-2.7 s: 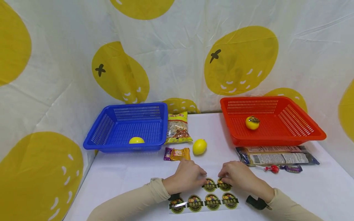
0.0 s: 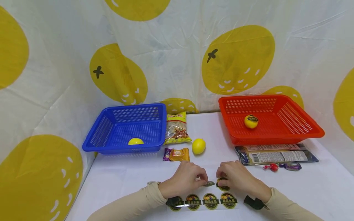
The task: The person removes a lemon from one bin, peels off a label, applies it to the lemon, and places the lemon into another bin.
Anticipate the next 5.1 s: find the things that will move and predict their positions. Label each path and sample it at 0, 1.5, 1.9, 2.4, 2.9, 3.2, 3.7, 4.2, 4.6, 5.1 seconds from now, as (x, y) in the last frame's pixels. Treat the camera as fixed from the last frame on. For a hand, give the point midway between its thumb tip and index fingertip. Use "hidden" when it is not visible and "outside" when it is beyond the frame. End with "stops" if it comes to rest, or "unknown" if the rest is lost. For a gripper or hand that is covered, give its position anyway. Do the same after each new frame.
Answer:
round black and gold sticker: (209, 184) (199, 174) (196, 159) (199, 145) stops
left hand: (211, 183) (201, 173) (197, 159) (199, 145) stops
right hand: (221, 183) (201, 146) (201, 148) (200, 149) (200, 149) (200, 149) (199, 149) (202, 143) stops

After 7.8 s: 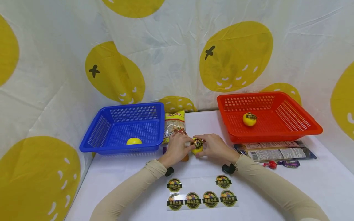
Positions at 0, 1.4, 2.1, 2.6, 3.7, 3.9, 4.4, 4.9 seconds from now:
yellow lemon: (197, 147) (250, 116) (238, 115) (236, 121) (239, 120) stops
round black and gold sticker: (197, 144) (250, 113) (238, 112) (234, 119) (239, 117) stops
left hand: (199, 145) (227, 128) (236, 130) (236, 130) (236, 130) (234, 130) (198, 123) (147, 120)
right hand: (198, 147) (251, 117) (240, 115) (238, 121) (235, 110) (229, 108) (207, 115) (176, 133)

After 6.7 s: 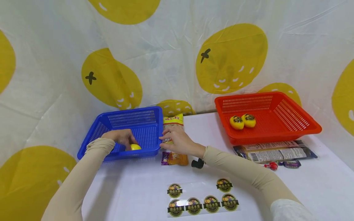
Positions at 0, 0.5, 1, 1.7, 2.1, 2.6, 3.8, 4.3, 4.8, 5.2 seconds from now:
yellow lemon: (134, 148) (134, 145) (139, 138) (159, 136) (183, 142) (199, 151) (202, 151) (201, 149) (197, 140) (197, 140)
left hand: (136, 150) (138, 147) (144, 139) (165, 137) (188, 143) (204, 151) (206, 152) (207, 150) (195, 160) (182, 176)
right hand: (163, 143) (163, 143) (164, 144) (190, 141) (207, 143) (214, 146) (210, 159) (202, 173) (196, 184) (196, 188)

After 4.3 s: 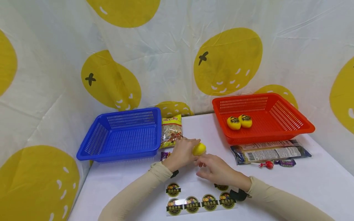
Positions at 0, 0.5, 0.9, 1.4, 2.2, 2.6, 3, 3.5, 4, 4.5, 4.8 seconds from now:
yellow lemon: (199, 149) (194, 140) stops
round black and gold sticker: (173, 190) (173, 190) (173, 190) (173, 190) (174, 191) (175, 192) (177, 192) (179, 189) (181, 186) (186, 182) (193, 168)
left hand: (204, 149) (193, 159) (180, 175) (177, 184) (178, 189) (178, 191) (180, 190) (183, 187) (185, 185) (189, 178) (195, 165)
right hand: (200, 172) (194, 182) (194, 186) (193, 187) (193, 187) (193, 187) (194, 185) (198, 142) (196, 138) (196, 140) (196, 141)

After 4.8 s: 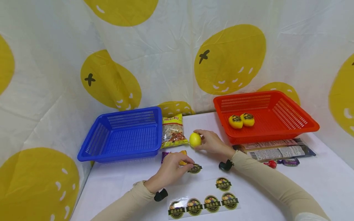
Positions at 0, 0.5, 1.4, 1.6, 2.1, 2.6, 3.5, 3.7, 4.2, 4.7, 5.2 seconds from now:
round black and gold sticker: (194, 168) (194, 144) (196, 141) stops
left hand: (197, 166) (198, 141) (199, 136) (199, 136) (196, 139) stops

